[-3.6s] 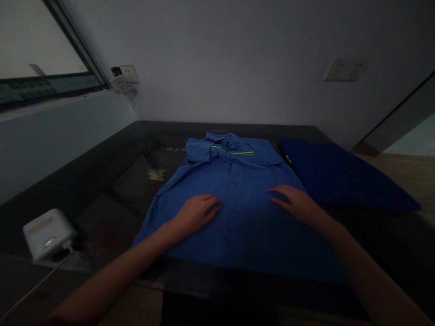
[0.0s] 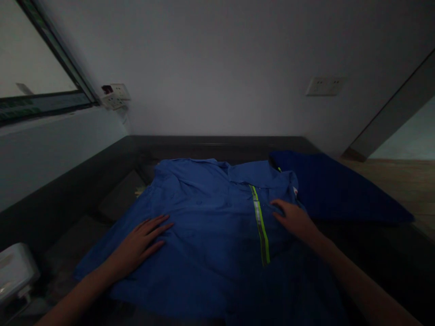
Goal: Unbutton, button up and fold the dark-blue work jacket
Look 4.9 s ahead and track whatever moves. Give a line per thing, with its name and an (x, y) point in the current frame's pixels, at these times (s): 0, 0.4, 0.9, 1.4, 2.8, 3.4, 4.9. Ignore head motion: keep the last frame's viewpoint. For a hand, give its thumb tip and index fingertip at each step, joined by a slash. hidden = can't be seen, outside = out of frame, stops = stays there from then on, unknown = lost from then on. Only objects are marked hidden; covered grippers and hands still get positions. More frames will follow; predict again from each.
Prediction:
blue work shirt with reflective stripes: (214, 226) (214, 226) (221, 220) (223, 219) (223, 222) (223, 222) (224, 225)
left hand: (161, 242)/(172, 224) (231, 212)/(237, 213) (251, 199)/(252, 200) (254, 199)/(252, 202) (253, 201)/(251, 204) (254, 202)/(252, 204) (225, 198)/(225, 200)
right hand: (273, 210)/(269, 205) (262, 204)/(263, 201) (256, 197)/(257, 197) (258, 196)/(256, 198) (258, 198)/(257, 205) (258, 201)/(256, 201) (269, 196)/(267, 198)

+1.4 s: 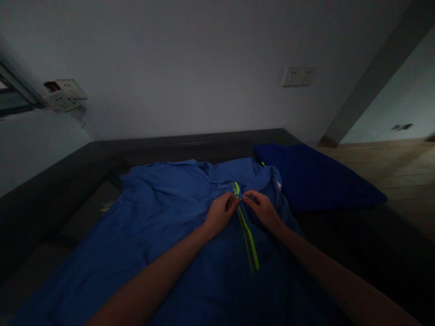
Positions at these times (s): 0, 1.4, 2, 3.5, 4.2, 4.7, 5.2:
blue work shirt with reflective stripes: (204, 231) (204, 234) (204, 235) (205, 238) (203, 248) (201, 240) (202, 242)
left hand: (238, 201)/(237, 204) (237, 203)/(237, 207) (239, 204)/(237, 207) (207, 204)/(207, 206) (223, 222)/(226, 221) (210, 217)/(216, 221) (217, 223)/(219, 220)
right hand: (242, 197)/(241, 199) (242, 200)/(242, 207) (243, 202)/(240, 202) (253, 196)/(252, 198) (261, 208)/(253, 200) (223, 219)/(228, 214) (223, 219)/(224, 217)

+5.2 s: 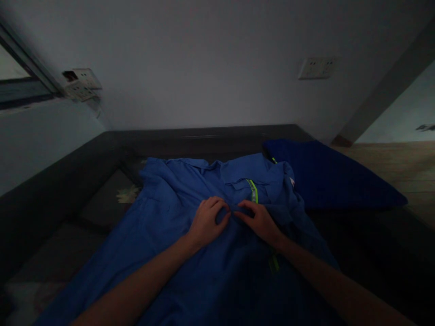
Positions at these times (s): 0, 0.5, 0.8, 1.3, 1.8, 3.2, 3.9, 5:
left hand: (228, 215)/(230, 212) (232, 211)/(231, 213) (232, 211)/(231, 214) (231, 212)/(231, 214) (231, 211)/(231, 199) (200, 207)/(202, 208) (221, 203)/(223, 205) (210, 227)/(218, 231)
right hand: (234, 212)/(235, 210) (236, 209)/(236, 210) (236, 207)/(235, 212) (235, 210)/(237, 214) (239, 208)/(239, 207) (236, 210)/(237, 211) (263, 194)/(262, 192) (227, 228)/(226, 228)

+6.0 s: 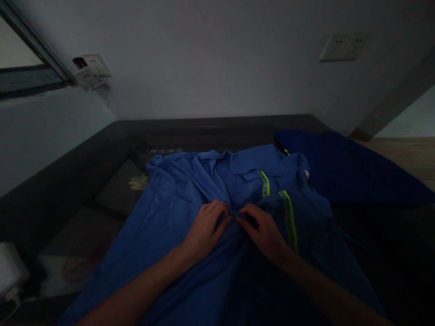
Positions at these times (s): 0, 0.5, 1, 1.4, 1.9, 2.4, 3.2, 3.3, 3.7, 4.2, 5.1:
left hand: (228, 217)/(230, 220) (228, 220)/(229, 222) (231, 221)/(234, 214) (229, 221)/(232, 222) (227, 226)/(234, 215) (208, 209)/(205, 210) (223, 221)/(226, 213) (222, 221)/(226, 215) (223, 221)/(228, 220) (228, 220)/(227, 222) (224, 223)/(224, 226)
right hand: (236, 217)/(235, 219) (238, 219)/(233, 220) (240, 217)/(237, 217) (238, 220)/(234, 221) (238, 220)/(234, 219) (249, 206)/(249, 207) (235, 217)/(232, 212) (234, 220)/(235, 217) (235, 221)/(233, 220) stops

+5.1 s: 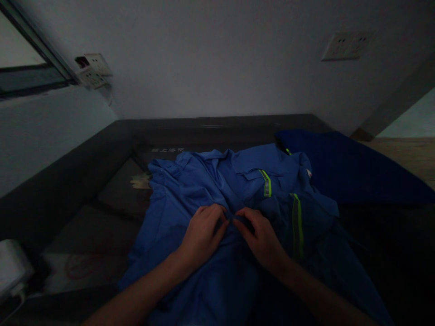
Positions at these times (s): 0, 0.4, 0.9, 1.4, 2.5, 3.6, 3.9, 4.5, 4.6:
left hand: (226, 222)/(227, 224) (229, 225)/(229, 227) (230, 223)/(232, 219) (225, 222)/(233, 218) (216, 208)/(219, 207) (225, 217)/(225, 213) (226, 218)/(227, 214) (227, 218)/(226, 220) (227, 217)/(225, 219)
right hand: (235, 220)/(233, 221) (236, 218)/(235, 217) (237, 219)/(233, 220) (238, 218)/(234, 221) (264, 192)/(264, 195) (236, 216)/(232, 218) stops

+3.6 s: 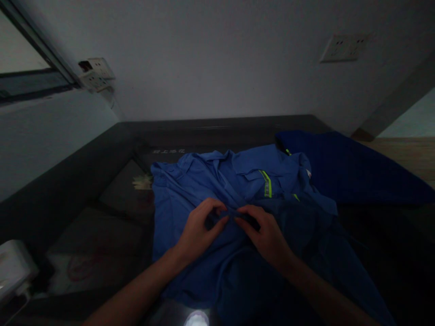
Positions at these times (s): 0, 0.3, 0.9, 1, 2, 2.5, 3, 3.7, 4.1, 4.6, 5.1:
blue work shirt with reflective stripes: (235, 225) (236, 225) (235, 225) (235, 225) (235, 225) (235, 225) (235, 225) (244, 216) (238, 206) (235, 206) (225, 111)
left hand: (226, 216)/(226, 213) (227, 218)/(227, 214) (227, 217)/(227, 220) (227, 217)/(226, 219) (228, 216)/(228, 205) (231, 219)/(226, 217) (221, 225)/(235, 209) (243, 208)/(252, 188) (219, 172)/(221, 167) (139, 135)/(136, 144) unknown
right hand: (237, 216)/(233, 217) (236, 219)/(232, 219) (236, 217)/(234, 218) (236, 217)/(234, 218) (240, 215)/(237, 213) (237, 220)/(234, 219) (235, 225)/(230, 224) (324, 273)/(318, 241) (318, 254)/(305, 236) (337, 212)/(323, 204) outside

